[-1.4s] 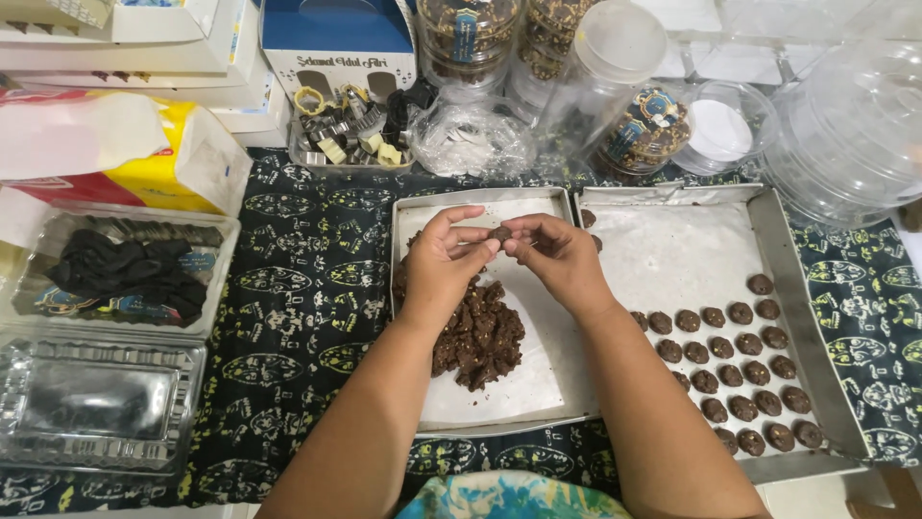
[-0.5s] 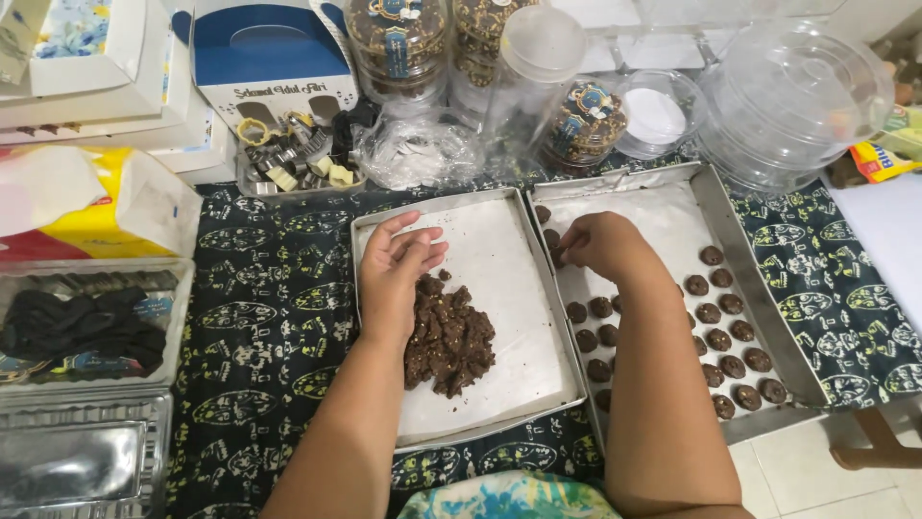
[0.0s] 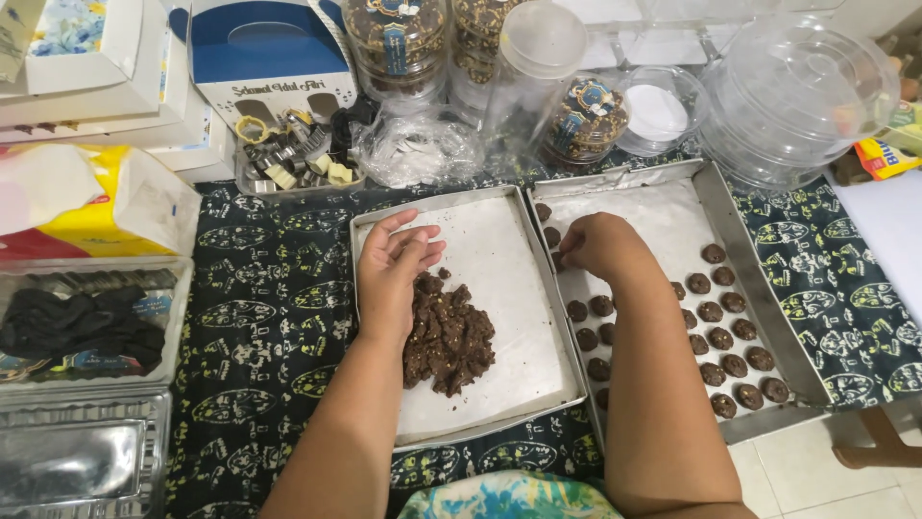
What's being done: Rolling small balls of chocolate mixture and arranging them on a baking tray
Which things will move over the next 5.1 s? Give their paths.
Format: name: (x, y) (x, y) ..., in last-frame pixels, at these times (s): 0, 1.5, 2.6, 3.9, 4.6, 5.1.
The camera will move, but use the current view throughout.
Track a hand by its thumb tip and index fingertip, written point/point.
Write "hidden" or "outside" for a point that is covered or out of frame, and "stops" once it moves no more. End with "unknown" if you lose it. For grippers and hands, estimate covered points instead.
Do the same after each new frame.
left hand: (421, 235)/(412, 213) (452, 246)/(451, 225) (452, 246)/(449, 234) (441, 241)/(444, 228) (456, 249)/(452, 233) (458, 250)/(455, 238)
right hand: (570, 262)/(564, 255) (456, 254)/(454, 220) (466, 247)/(464, 234) (456, 253)/(460, 242) (464, 249)/(472, 238) (463, 246)/(467, 240)

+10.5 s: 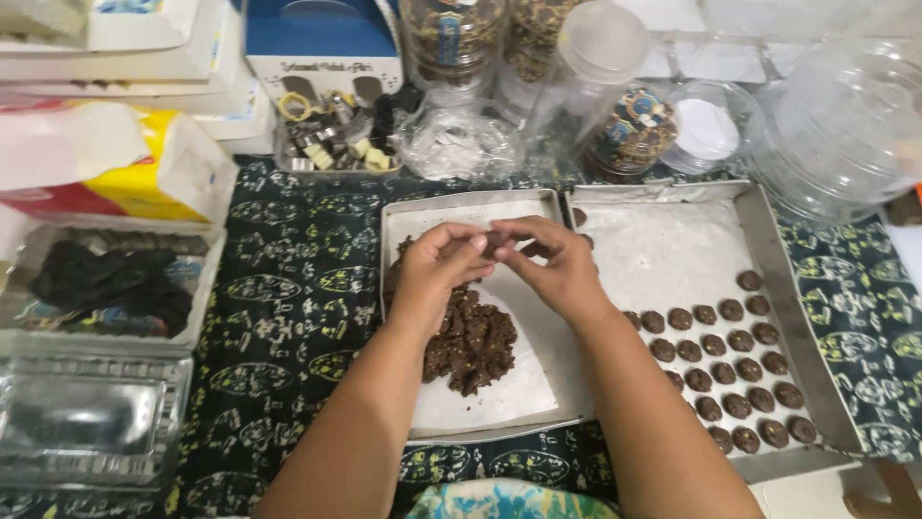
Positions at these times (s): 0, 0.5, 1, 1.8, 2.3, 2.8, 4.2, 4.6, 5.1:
small chocolate dough ball: (491, 242) (492, 243) (477, 239) (493, 243) (494, 250) (496, 243) (496, 243) (560, 212) (602, 278)
left hand: (483, 238)/(483, 230) (485, 247)/(481, 231) (476, 239)/(466, 223) (488, 244)/(487, 229) (487, 242)/(490, 234) (484, 240)/(487, 228) (494, 255)/(487, 221) (491, 248)/(479, 214) (484, 244)/(472, 213)
right hand: (493, 254)/(495, 224) (485, 263)/(491, 225) (490, 249)/(488, 231) (496, 245)/(500, 234) (499, 242)/(501, 240) (505, 240)/(499, 223) (508, 241)/(505, 227) (566, 210)/(567, 188) (605, 276)/(600, 265)

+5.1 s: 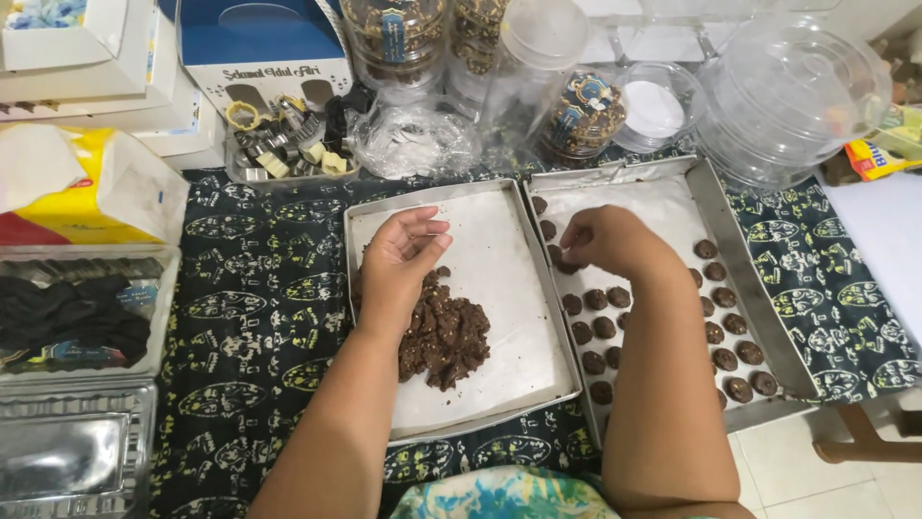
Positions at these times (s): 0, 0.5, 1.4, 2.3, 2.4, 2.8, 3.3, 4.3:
small chocolate dough ball: hidden hidden hidden (436, 288) (436, 284) (442, 251) (444, 244) (450, 235)
left hand: (448, 239)/(434, 209) (447, 237)/(432, 209) (403, 222)/(384, 198) (400, 223)/(388, 202) (401, 225)/(391, 203) (420, 232)/(428, 216) (440, 243)/(434, 218) (441, 240)/(438, 223)
right hand: (570, 260)/(565, 249) (566, 274)/(564, 268) (429, 275)/(419, 256) (430, 293)/(424, 285) (432, 289)/(427, 282) (436, 270)/(433, 246) (447, 244)/(445, 228) (445, 253)/(449, 221)

